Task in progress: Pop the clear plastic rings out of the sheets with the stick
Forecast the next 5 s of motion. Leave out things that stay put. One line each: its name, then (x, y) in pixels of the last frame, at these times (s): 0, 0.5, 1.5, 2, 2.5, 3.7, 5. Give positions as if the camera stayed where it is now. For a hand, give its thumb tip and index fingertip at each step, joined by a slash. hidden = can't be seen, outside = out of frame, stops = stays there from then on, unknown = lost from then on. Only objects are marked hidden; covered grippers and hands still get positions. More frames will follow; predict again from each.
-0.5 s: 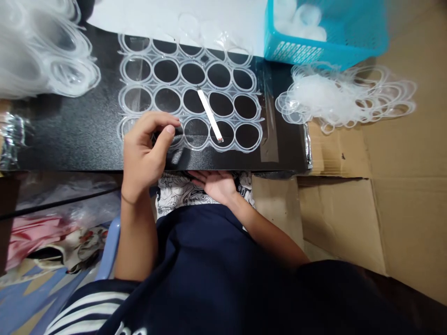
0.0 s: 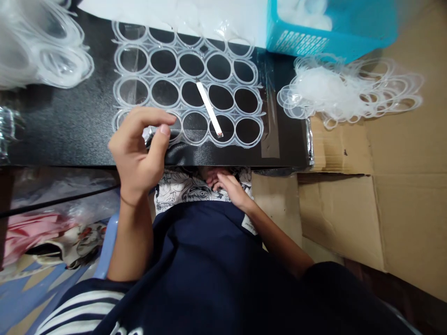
white flat stick: (210, 110) (210, 110) (210, 110) (201, 105) (246, 98) (221, 65) (217, 76)
left hand: (167, 129)/(178, 124) (177, 207)/(180, 205) (65, 121)/(54, 99) (180, 110)/(185, 108) (187, 124)/(190, 114) (191, 127)/(196, 112) (193, 127)/(195, 114)
right hand: (216, 171)/(207, 178) (218, 244)/(215, 254) (238, 120)/(230, 108) (208, 113)/(201, 105) (247, 69)/(224, 68) (198, 84)/(197, 97) (193, 98)/(189, 107)

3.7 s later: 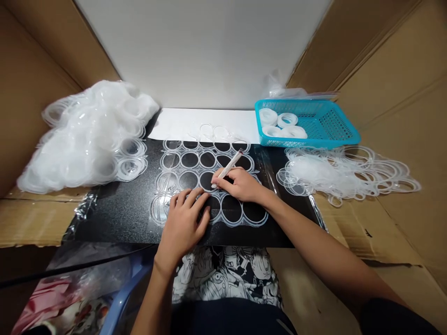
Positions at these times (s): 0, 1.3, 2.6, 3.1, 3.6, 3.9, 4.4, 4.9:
white flat stick: (228, 167) (226, 174) (229, 176) (218, 191) (214, 120) (203, 168) (204, 169) (203, 173)
left hand: (206, 208)/(211, 195) (208, 209)/(210, 197) (208, 207)/(210, 196) (207, 206)/(209, 199) (204, 209)/(206, 200) (195, 217)/(194, 201) (196, 216)/(194, 201) (199, 214)/(195, 199)
right hand: (213, 180)/(212, 186) (209, 189)/(206, 194) (212, 188)/(208, 192) (210, 174)/(203, 173) (201, 133)/(193, 136) (186, 186)/(181, 190) stops

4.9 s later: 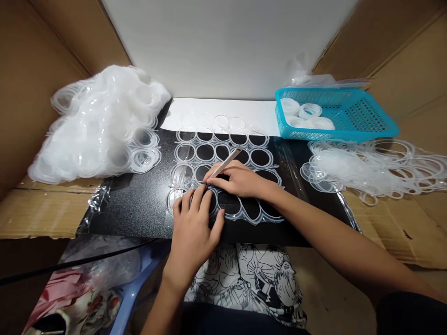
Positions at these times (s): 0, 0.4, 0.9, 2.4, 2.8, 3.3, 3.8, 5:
white flat stick: (224, 165) (219, 189) (210, 114) (200, 160) (203, 164) (206, 161) (209, 184) (287, 96)
left hand: (219, 209)/(215, 193) (219, 208)/(214, 193) (218, 209)/(215, 197) (195, 205)/(191, 194) (200, 208)/(197, 195) (203, 212)/(199, 197) (204, 208)/(198, 195) (180, 195)/(177, 183)
right hand: (208, 180)/(204, 184) (208, 176)/(200, 176) (195, 126)/(190, 132) (183, 178)/(181, 183) (187, 181)/(185, 186) (191, 181)/(189, 186) (192, 188)/(187, 191) (258, 123)/(253, 127)

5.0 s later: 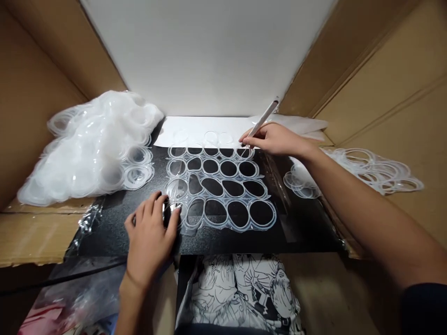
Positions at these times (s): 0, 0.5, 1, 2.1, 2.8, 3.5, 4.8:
white flat stick: (263, 118) (269, 152) (269, 153) (252, 118) (251, 153) (248, 176) (226, 115)
left hand: (173, 209)/(170, 197) (230, 204)/(232, 192) (265, 200)/(260, 187) (266, 201)/(263, 189) (243, 197)/(237, 184) (245, 194)/(242, 181) (245, 196)/(244, 184)
right hand: (242, 140)/(238, 143) (252, 170)/(247, 171) (255, 170)/(249, 172) (248, 116)/(242, 120) (236, 168)/(231, 170) (236, 174)/(228, 176) (219, 121)/(214, 126)

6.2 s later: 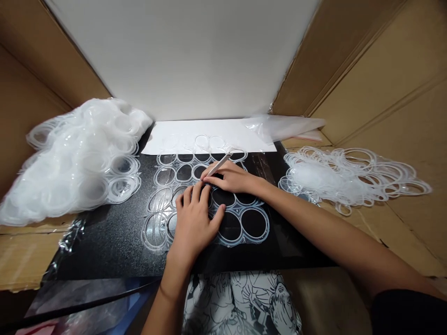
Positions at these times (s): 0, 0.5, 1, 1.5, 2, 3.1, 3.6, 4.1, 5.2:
white flat stick: (219, 165) (243, 172) (329, 229) (305, 235) (306, 244) (298, 244) (299, 246) (298, 246) (250, 160)
clear plastic ring: hidden hidden (253, 265) (254, 297) (255, 297) (237, 274) (238, 283) (235, 278) (220, 256)
left hand: (220, 204)/(212, 186) (202, 201)/(205, 190) (240, 228)/(264, 225) (212, 253)/(254, 230) (212, 256)/(251, 223) (189, 247)/(226, 210) (183, 250)/(222, 208) (184, 252)/(215, 209) (197, 238)/(210, 213)
right hand: (205, 179)/(200, 182) (223, 190)/(215, 194) (274, 241)/(260, 238) (279, 216)/(267, 205) (279, 220)/(267, 207) (276, 219)/(267, 206) (275, 219)/(266, 206) (274, 220)/(265, 207) (243, 160)/(246, 152)

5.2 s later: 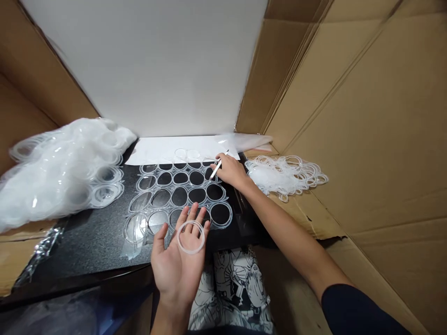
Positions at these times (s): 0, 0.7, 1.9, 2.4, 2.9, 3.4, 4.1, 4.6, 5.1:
white flat stick: (218, 167) (219, 167) (223, 171) (211, 157) (215, 154) (223, 140) (221, 139) (181, 156) (168, 154)
clear plastic sheet of rings: (180, 191) (183, 191) (181, 193) (177, 191) (182, 194) (192, 197) (192, 197) (192, 199) (190, 200)
clear plastic ring: (191, 236) (187, 239) (200, 213) (190, 227) (207, 231) (220, 230) (191, 220) (183, 224) (171, 227)
left hand: (172, 222)/(184, 206) (171, 225)/(177, 215) (186, 200)/(193, 187) (185, 211)/(189, 203) (210, 209)/(210, 202) (226, 208)/(224, 202) (194, 201)/(198, 193) (187, 205)/(189, 198) (174, 209)/(176, 200)
right hand: (213, 166)/(215, 160) (219, 167)/(215, 158) (218, 166)/(216, 164) (209, 160)/(210, 154) (211, 154)/(211, 148) (223, 140)/(219, 133) (216, 140)/(210, 139) (178, 155)/(176, 155) (168, 154)/(162, 151)

